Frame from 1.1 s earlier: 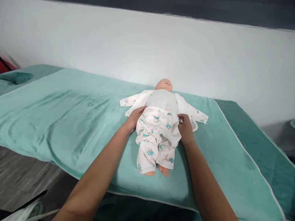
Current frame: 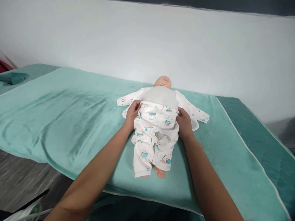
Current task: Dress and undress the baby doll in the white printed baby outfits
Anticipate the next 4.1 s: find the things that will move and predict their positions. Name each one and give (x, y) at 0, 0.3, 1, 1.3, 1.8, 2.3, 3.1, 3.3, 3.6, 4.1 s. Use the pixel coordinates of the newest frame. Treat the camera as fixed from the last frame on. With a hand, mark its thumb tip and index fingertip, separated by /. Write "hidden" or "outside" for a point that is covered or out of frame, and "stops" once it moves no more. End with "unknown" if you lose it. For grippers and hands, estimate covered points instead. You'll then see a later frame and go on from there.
white printed baby pants: (155, 133) (156, 134) (157, 133) (156, 136) (157, 133) (157, 132) (157, 129) (157, 129) (158, 129) (159, 127)
left hand: (142, 105)/(143, 105) (144, 105)/(145, 104) (148, 97)/(144, 99) (153, 100)/(151, 100) (151, 90)/(148, 93) (151, 88)/(149, 91) (148, 104)/(152, 96) (149, 112)/(151, 98) (139, 106)/(143, 98) (146, 104)/(145, 105)
right hand: (173, 112)/(172, 110) (176, 114)/(177, 110) (178, 106)/(177, 111) (172, 107)/(176, 108) (172, 95)/(175, 100) (171, 93)/(173, 97) (173, 106)/(171, 98) (173, 107)/(173, 100) (174, 112)/(173, 108) (170, 109)/(167, 109)

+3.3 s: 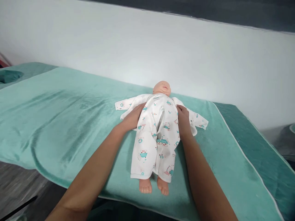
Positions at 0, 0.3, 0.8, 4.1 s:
left hand: (148, 117)/(150, 103) (139, 110)/(142, 103) (145, 109)/(144, 110) (145, 108)/(148, 108)
right hand: (173, 113)/(172, 106) (173, 118)/(173, 114) (170, 116)/(167, 115) unknown

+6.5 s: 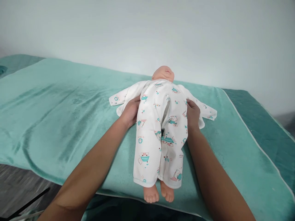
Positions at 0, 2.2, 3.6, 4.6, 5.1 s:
white printed baby pants: (161, 130) (161, 123) (162, 141) stops
white printed baby shirt: (163, 98) (163, 98) (163, 98) (160, 105) (161, 106)
left hand: (148, 101)/(152, 96) (150, 111)/(149, 112) (143, 137)/(143, 140) (126, 116)/(122, 113) (129, 117)/(126, 118)
right hand: (181, 101)/(179, 100) (165, 125)/(162, 117) (182, 144)/(176, 146) (172, 130)/(170, 123) (184, 139)/(184, 140)

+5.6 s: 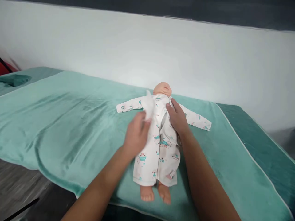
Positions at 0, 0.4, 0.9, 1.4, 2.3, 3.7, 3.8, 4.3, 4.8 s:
white printed baby shirt: (159, 114) (165, 112) (165, 117) (163, 115) (163, 115) (161, 115) (160, 115) (157, 111) (159, 112)
left hand: (148, 119)/(149, 118) (148, 131)/(153, 131) (153, 101)/(155, 104) (162, 95)/(163, 98) (165, 94)/(165, 94) (162, 100)/(162, 103) (164, 104)/(163, 103) (164, 101)/(163, 103) (165, 101)/(164, 104)
right hand: (167, 102)/(169, 97) (170, 106)/(171, 101) (171, 101)/(173, 101) (171, 97)/(169, 100) (168, 94)/(166, 95) (167, 106)/(168, 108) (167, 106)/(167, 109) (165, 102)/(166, 104) (166, 103)/(166, 104)

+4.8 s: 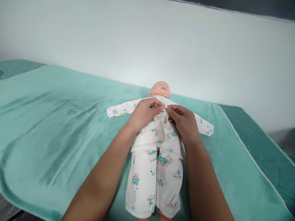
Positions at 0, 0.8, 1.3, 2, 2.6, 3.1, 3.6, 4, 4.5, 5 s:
left hand: (165, 107)/(164, 109) (164, 110)/(164, 106) (161, 112)/(161, 111) (160, 127)/(157, 126) (163, 124)/(160, 125) (163, 124)/(159, 123) (159, 127)/(158, 126) (164, 128)/(158, 126) (157, 127)/(160, 123) (156, 127)/(158, 124)
right hand: (166, 109)/(166, 110) (163, 115)/(162, 111) (160, 120)/(165, 113) (169, 130)/(177, 135) (163, 121)/(169, 131) (163, 120)/(167, 131) (163, 127)/(164, 128) (160, 128)/(164, 126) (161, 128)/(162, 125) (163, 131)/(162, 124)

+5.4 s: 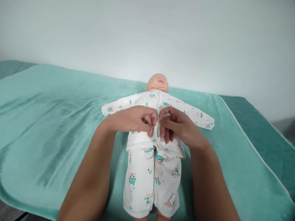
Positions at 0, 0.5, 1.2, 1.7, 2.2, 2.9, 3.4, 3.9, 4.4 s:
white printed baby shirt: (156, 120) (155, 120) (155, 120) (155, 120) (155, 120) (155, 120) (156, 120) (153, 124) (153, 125)
left hand: (149, 128)/(154, 126) (151, 100)/(150, 100) (159, 99)/(164, 94) (158, 97)/(163, 91) (158, 98)/(163, 94) (145, 128)/(145, 131) (129, 145)/(137, 138) (121, 146)/(124, 147) (116, 136)/(120, 129)
right hand: (160, 122)/(160, 117) (173, 105)/(176, 104) (160, 102)/(156, 94) (161, 102)/(158, 98) unknown

